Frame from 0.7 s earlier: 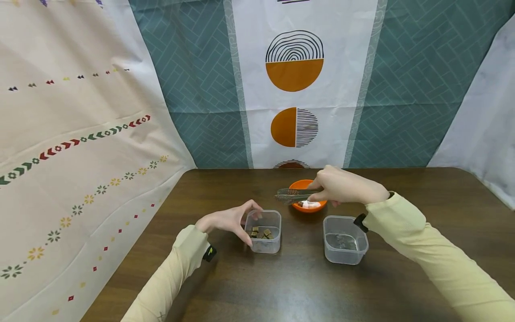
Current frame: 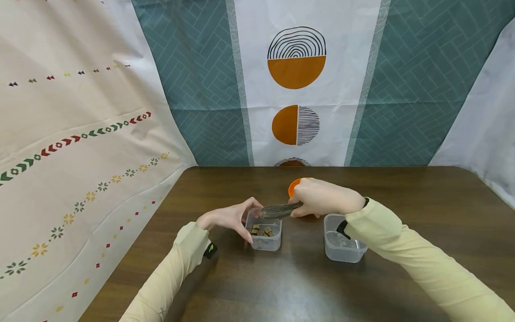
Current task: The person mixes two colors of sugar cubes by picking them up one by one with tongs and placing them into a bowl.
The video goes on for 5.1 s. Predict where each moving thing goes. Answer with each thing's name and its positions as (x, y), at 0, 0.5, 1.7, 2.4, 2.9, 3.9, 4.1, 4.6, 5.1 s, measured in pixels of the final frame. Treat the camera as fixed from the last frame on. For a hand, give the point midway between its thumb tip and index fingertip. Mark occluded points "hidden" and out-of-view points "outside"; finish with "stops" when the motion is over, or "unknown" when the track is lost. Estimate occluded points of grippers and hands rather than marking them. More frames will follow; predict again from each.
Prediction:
metal tongs: (278, 211) (272, 214) (266, 221) (265, 221) (267, 218) (276, 212) (281, 204) (304, 185) (319, 184)
brown sugar cube: (256, 227) (256, 227) (256, 227) (256, 227) (255, 224) (257, 215) (263, 207) (285, 186) (303, 186)
right hand: (294, 217) (285, 219) (276, 220) (274, 220) (278, 220) (287, 215) (296, 209) (314, 187) (327, 189)

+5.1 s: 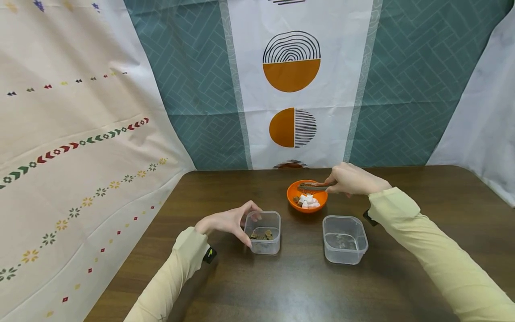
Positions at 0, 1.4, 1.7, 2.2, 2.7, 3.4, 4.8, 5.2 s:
metal tongs: (316, 186) (291, 199) (279, 209) (270, 217) (265, 223) (264, 225) stops
right hand: (324, 190) (304, 206) (295, 213) (282, 218) (275, 221) (271, 223) stops

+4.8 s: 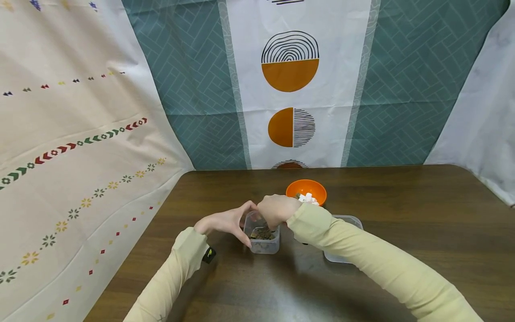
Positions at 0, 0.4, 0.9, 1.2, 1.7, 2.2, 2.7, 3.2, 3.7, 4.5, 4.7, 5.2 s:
metal tongs: (262, 230) (263, 227) (267, 220) (271, 217) (298, 194) (311, 194) (308, 191) (279, 210) (269, 220) (264, 219) (264, 220) (264, 224)
brown sugar cube: hidden hidden (260, 227) (260, 221) (284, 196) (299, 198) (299, 203) hidden hidden hidden hidden hidden
right hand: (267, 226) (270, 226) (280, 224) (285, 221) (309, 198) (323, 199) (320, 196) (296, 214) (282, 225) (278, 224) (275, 224) (274, 227)

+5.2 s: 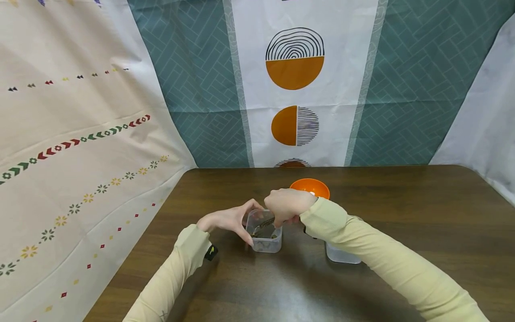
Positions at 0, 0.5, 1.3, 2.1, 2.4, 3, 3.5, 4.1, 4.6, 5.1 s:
metal tongs: (266, 223) (266, 222) (265, 223) (266, 224) (267, 222) (273, 215) (294, 196) (315, 193) (309, 190) (290, 195)
brown sugar cube: (256, 234) (256, 234) hidden hidden hidden (262, 218) (281, 199) (303, 196) (303, 201) hidden
right hand: (277, 225) (274, 223) (272, 221) (274, 223) (277, 224) (286, 222) (307, 203) (328, 197) (324, 196) (303, 201)

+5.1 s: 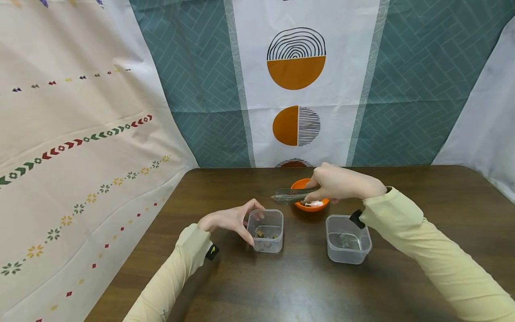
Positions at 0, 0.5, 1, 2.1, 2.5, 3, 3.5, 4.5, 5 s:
metal tongs: (291, 195) (278, 215) (271, 217) (267, 224) (267, 224) (268, 225) (270, 221) (304, 192) (312, 191)
brown sugar cube: (260, 234) (260, 234) (260, 234) hidden hidden (260, 231) (260, 225) (290, 193) (302, 201)
right hand: (304, 201) (291, 221) (282, 223) (277, 226) (276, 226) (277, 229) (282, 227) (312, 196) (322, 196)

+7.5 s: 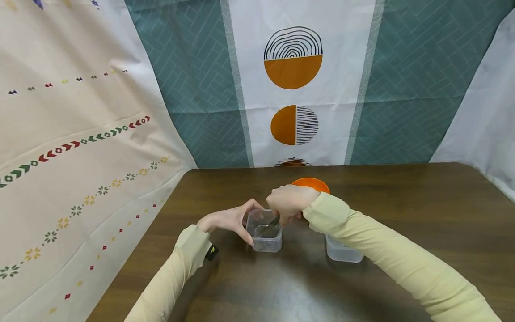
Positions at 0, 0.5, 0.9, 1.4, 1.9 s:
metal tongs: (271, 224) (270, 225) (271, 224) (274, 219) (279, 210)
brown sugar cube: hidden (265, 230) (265, 229) (263, 225) (265, 214)
right hand: (284, 223) (282, 225) (284, 225) (286, 221) (293, 212)

